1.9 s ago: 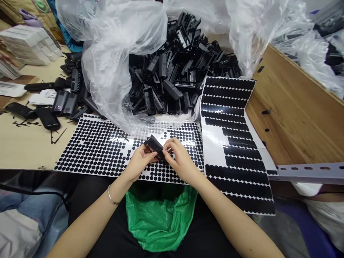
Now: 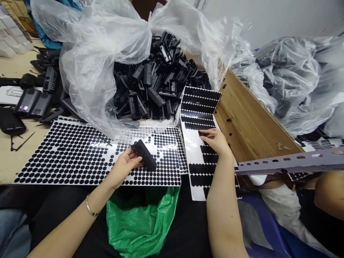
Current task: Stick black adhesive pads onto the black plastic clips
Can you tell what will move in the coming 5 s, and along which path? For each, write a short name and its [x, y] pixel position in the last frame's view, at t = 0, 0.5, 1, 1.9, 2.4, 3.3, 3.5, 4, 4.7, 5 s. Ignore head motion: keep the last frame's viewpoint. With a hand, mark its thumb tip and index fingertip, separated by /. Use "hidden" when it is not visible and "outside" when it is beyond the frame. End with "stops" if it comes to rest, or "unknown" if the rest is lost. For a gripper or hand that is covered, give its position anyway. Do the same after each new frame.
black plastic clip: [144, 155] [144, 155] [144, 159] [145, 162] stops
oblong black adhesive pad: [204, 134] [203, 131] [146, 146] hidden hidden hidden hidden hidden hidden hidden
left hand: [144, 155]/[142, 147] [144, 154]/[143, 147] [146, 157]/[148, 146] [147, 159]/[150, 149] [146, 160]/[149, 150] [145, 157]/[147, 154] stops
right hand: [200, 136]/[198, 131] [202, 126]/[202, 128] [146, 146]/[148, 150] [146, 146]/[147, 151] [146, 146]/[147, 151] stops

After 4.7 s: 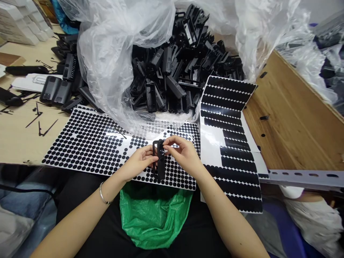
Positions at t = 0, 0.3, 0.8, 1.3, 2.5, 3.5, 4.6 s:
left hand: [162, 156]/[164, 152] [162, 155]/[163, 152] [163, 156]/[163, 154] [163, 157]/[161, 155] [167, 164]/[166, 161] [164, 159]/[163, 152] [167, 168]/[170, 168]
right hand: [164, 145]/[163, 146] [164, 145]/[163, 145] [164, 145]/[163, 146] [165, 146]/[163, 147] [157, 155]/[160, 131] [160, 154]/[155, 136] [167, 120]/[159, 112]

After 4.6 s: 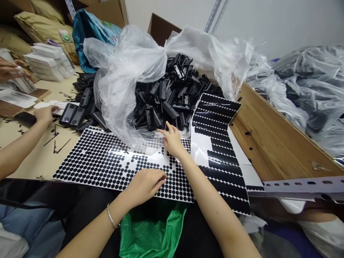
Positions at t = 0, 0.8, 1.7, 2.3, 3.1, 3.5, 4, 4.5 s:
black plastic clip: hidden hidden [152, 147] [155, 157] stops
left hand: [165, 180]/[168, 181] [147, 150]/[149, 148] [156, 159]/[155, 151] [161, 158]/[158, 148] [162, 159]/[160, 153] stops
right hand: [164, 137]/[157, 130] [160, 130]/[154, 123] [157, 161]/[154, 163] [171, 150]/[171, 152] [161, 155]/[161, 159] [159, 156]/[160, 158] [159, 156]/[160, 159] [158, 157]/[166, 149]

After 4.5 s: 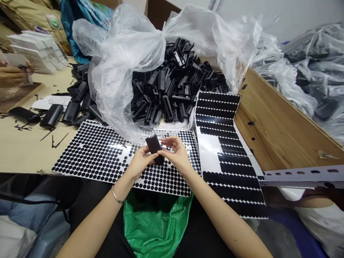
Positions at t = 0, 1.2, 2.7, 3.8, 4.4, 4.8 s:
black plastic clip: [155, 149] [160, 155] [155, 140] stops
oblong black adhesive pad: hidden [224, 157] [200, 137] [163, 140] hidden hidden
left hand: [160, 152]/[160, 145] [162, 155]/[162, 148] [158, 141]/[153, 139] [158, 142]/[155, 139] stops
right hand: [157, 150]/[165, 141] [220, 159]/[217, 156] [201, 136]/[205, 133] [166, 142]/[167, 144] stops

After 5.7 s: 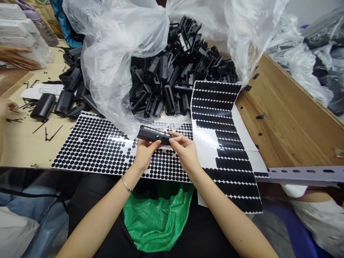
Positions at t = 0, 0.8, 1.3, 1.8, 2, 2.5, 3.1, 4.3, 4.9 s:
black plastic clip: [154, 135] [151, 134] [150, 134] [155, 135] [156, 136] [173, 176] hidden hidden hidden
black plastic clip: hidden hidden hidden hidden hidden hidden hidden [151, 127] [149, 139]
left hand: [162, 139]/[158, 135] [157, 138]/[154, 136] [155, 136]/[152, 132] [160, 141]/[157, 139] [160, 141]/[158, 139] [141, 130]/[148, 138] [146, 132]/[145, 140] [153, 135]/[152, 142] [133, 133]/[150, 130]
right hand: [169, 138]/[171, 143] [168, 142]/[164, 137] [169, 142]/[178, 118] [164, 143]/[161, 139] [166, 141]/[161, 140] [171, 171]/[173, 175] [150, 127]/[146, 117] [153, 122]/[159, 116] [163, 139]/[153, 141]

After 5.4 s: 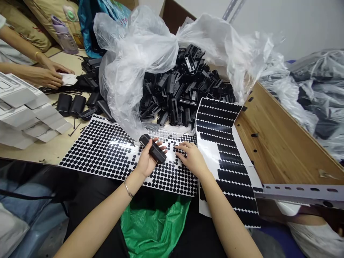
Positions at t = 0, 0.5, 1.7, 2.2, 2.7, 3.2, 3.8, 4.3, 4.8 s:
black plastic clip: [153, 148] [155, 150] [156, 151] [157, 151] [158, 151] [160, 152] [171, 143] [170, 151] [165, 148]
left hand: [151, 138]/[156, 138] [144, 137]/[160, 141] [147, 138]/[163, 139] [148, 139]/[163, 140] [149, 139]/[165, 142] [151, 140]/[167, 141] [162, 145]/[161, 139] [163, 146]/[162, 145] [163, 146]/[158, 140]
right hand: [178, 149]/[173, 148] [176, 146]/[177, 150] [160, 149]/[160, 153] [160, 150]/[160, 154] [159, 150]/[168, 155] [159, 151]/[159, 137] [174, 142]/[175, 141] [199, 134]/[199, 131] [202, 131]/[201, 133]

